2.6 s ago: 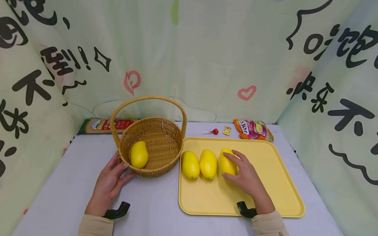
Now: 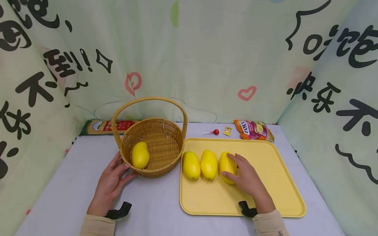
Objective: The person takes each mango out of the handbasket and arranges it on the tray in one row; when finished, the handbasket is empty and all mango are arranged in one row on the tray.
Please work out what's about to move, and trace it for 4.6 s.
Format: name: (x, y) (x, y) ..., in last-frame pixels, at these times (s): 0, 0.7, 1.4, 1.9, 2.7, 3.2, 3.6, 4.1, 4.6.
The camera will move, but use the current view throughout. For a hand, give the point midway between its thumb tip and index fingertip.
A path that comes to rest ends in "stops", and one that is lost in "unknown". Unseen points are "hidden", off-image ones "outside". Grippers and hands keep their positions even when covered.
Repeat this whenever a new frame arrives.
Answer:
right hand: (229, 162) (240, 157) (218, 150) (185, 145) (153, 144) (145, 147) (140, 152) stops

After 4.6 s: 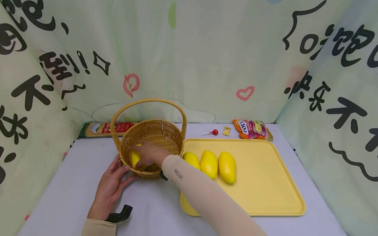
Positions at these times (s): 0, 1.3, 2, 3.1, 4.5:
yellow mango: (138, 158) (144, 159) (150, 154) (170, 152) (215, 161)
right hand: (140, 156) (144, 158) (149, 152) (170, 151) (215, 159)

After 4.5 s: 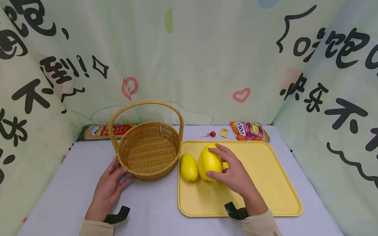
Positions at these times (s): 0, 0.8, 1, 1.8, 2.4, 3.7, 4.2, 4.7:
yellow mango: (212, 162) (227, 161) (231, 161) (242, 162) (246, 164) (248, 167) (245, 169) (245, 169)
right hand: (212, 160) (227, 158) (231, 157) (243, 156) (247, 158) (247, 162) (243, 165) (243, 164)

